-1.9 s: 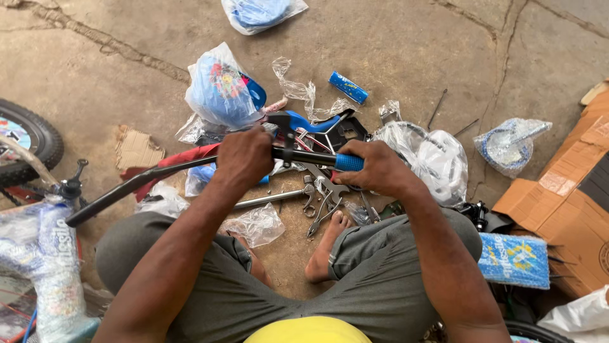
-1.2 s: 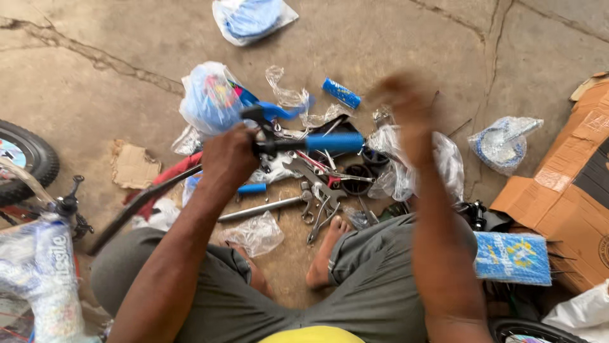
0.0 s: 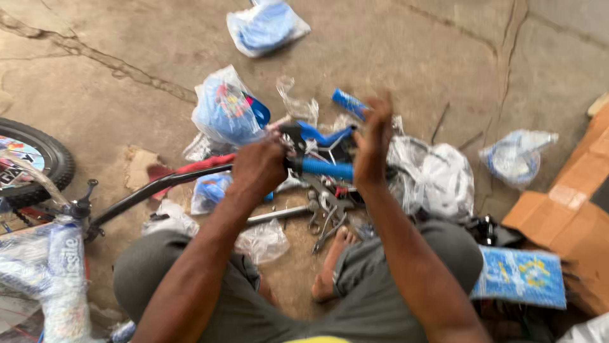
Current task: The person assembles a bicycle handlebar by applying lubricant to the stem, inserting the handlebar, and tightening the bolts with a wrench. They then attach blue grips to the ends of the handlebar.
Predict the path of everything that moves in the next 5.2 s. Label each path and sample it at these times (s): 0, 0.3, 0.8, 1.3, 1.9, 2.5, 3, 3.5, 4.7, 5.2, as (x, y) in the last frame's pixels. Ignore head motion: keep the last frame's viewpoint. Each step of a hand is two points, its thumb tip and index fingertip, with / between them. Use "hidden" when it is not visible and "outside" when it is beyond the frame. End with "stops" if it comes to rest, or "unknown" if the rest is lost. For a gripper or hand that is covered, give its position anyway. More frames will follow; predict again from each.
black bicycle handlebar: (205, 171) (193, 179) (209, 181) (214, 173) (193, 174) (255, 159) (243, 167) (224, 187) (254, 177) (253, 164)
blue rubber grip: (326, 169) (312, 153) (323, 164) (322, 154) (276, 91) (165, 94) (192, 124) (185, 157) (217, 132) (222, 127)
blue and black brake lever: hidden hidden hidden hidden (264, 160) (264, 160) (264, 160) (264, 160) (370, 129) (324, 150)
left hand: (285, 161)/(283, 157) (269, 152)/(265, 152) (280, 161)/(283, 156) (284, 150)/(280, 149) (239, 114)/(235, 113) (215, 109)/(210, 111) (291, 184)/(296, 178) (267, 199)/(271, 187) (307, 197)/(309, 190) (300, 175)/(297, 168)
right hand: (391, 122)/(385, 99) outside (362, 115)/(363, 125) (329, 169)/(338, 156) (291, 182)/(295, 172) (313, 181)/(313, 173) (297, 184)/(296, 173) (260, 163)/(267, 161) (347, 151)/(348, 128) (305, 153)/(298, 163)

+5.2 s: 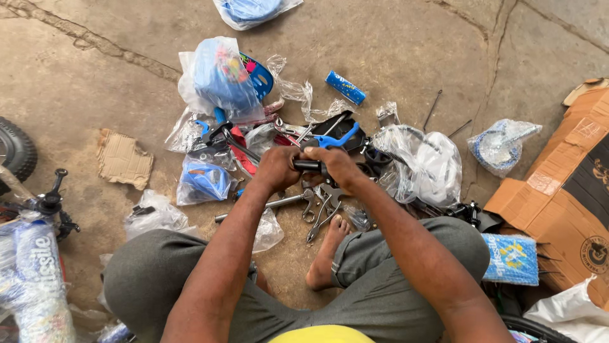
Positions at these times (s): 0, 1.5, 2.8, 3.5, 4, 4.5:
black bicycle handlebar: (255, 157) (253, 139) (252, 141) (243, 140) stops
blue rubber grip: (220, 115) (215, 103) (209, 106) (207, 104) (204, 106) (210, 107)
blue and black brake lever: (332, 143) (330, 117) (316, 120) (299, 155) (291, 129) (305, 122)
left hand: (306, 169)/(303, 161) (294, 149)/(296, 144) (294, 147)/(295, 146) (293, 153)/(285, 149) (283, 144)/(291, 139) (292, 149)/(289, 139)
right hand: (314, 147)/(304, 156) (320, 167)/(312, 122) (315, 130)/(321, 137) (283, 163)/(289, 155) (263, 158)/(274, 152) (262, 159)/(247, 172)

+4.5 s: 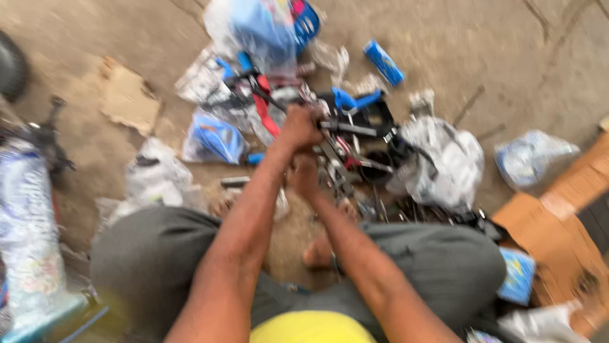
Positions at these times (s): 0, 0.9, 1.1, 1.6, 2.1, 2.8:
black bicycle handlebar: (279, 107) (287, 113) (291, 115) (292, 112) (290, 110) (290, 104)
blue rubber grip: (245, 63) (255, 66) (260, 69) (261, 66) (263, 62) (271, 49)
blue rubber grip: (256, 158) (417, 145) (408, 141) (391, 150) (381, 147) (329, 135)
blue and black brake lever: (350, 102) (345, 105) (347, 106) (349, 103) (342, 105) (335, 106)
right hand: (293, 135)/(273, 146) (419, 154)/(420, 131) (412, 154)/(421, 127) (386, 150)/(406, 115) (384, 141)/(379, 143) (335, 142)/(340, 127)

